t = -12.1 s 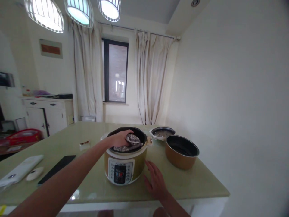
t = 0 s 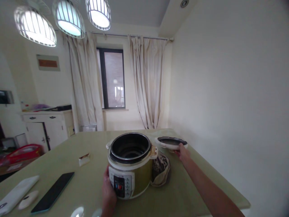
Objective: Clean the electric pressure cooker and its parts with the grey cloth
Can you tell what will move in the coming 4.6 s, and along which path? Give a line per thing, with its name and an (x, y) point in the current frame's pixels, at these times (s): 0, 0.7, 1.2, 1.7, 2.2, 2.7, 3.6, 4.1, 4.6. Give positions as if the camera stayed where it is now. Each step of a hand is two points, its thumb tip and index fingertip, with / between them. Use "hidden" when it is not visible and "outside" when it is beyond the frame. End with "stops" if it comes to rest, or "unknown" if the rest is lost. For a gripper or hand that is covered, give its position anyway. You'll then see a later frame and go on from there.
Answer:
white and brown cooker lid: (171, 143) (213, 182) (188, 169) (142, 127) (137, 128) (135, 143) (130, 147) stops
left hand: (108, 173)/(109, 166) outside/(158, 192) (190, 210)/(174, 205) (133, 140)/(133, 142) (138, 163)/(140, 162) (106, 147)/(108, 141) (106, 141)/(112, 138) (102, 142)/(111, 139) (104, 142)/(112, 138)
right hand: (178, 143)/(178, 144) (254, 211)/(256, 213) (242, 187)/(220, 181) (166, 130)/(169, 118) (136, 116)/(140, 112) (134, 136)/(129, 130) (123, 136)/(128, 133) (124, 134)/(124, 132) (124, 132)/(124, 131)

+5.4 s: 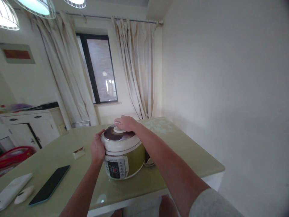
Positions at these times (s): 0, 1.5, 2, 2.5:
grey patterned cloth: (149, 160) (151, 151) (176, 148) (175, 148)
white and brown cooker lid: (121, 137) (121, 137) (127, 136) hidden
left hand: (96, 134)/(105, 130) (114, 175)/(103, 155) (118, 175)/(114, 154) unknown
right hand: (115, 124)/(115, 123) (148, 162)/(147, 148) (175, 152)/(176, 149) (173, 153)/(176, 148)

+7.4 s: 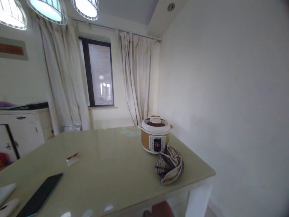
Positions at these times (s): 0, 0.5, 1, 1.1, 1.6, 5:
grey patterned cloth: (170, 165) (170, 165) (170, 165) (170, 165) (170, 165) (142, 130)
white and brown cooker lid: (155, 125) (155, 125) (155, 125) (155, 125) (155, 125) (126, 127)

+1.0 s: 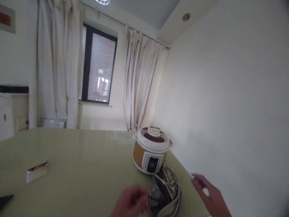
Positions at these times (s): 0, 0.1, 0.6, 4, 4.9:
white and gold pressure cooker body: (150, 158) (150, 158) (150, 159) hidden (113, 177)
grey patterned cloth: (165, 192) (165, 192) (165, 192) (137, 144) (103, 149)
white and brown cooker lid: (153, 138) (153, 138) (153, 138) (119, 144) (119, 144)
left hand: (144, 180)/(142, 175) (139, 155)/(138, 153) (132, 132)/(133, 134) unknown
right hand: (191, 170)/(188, 167) (188, 153)/(185, 154) (169, 133)/(169, 138) (134, 140)/(131, 138) (98, 152)/(103, 148)

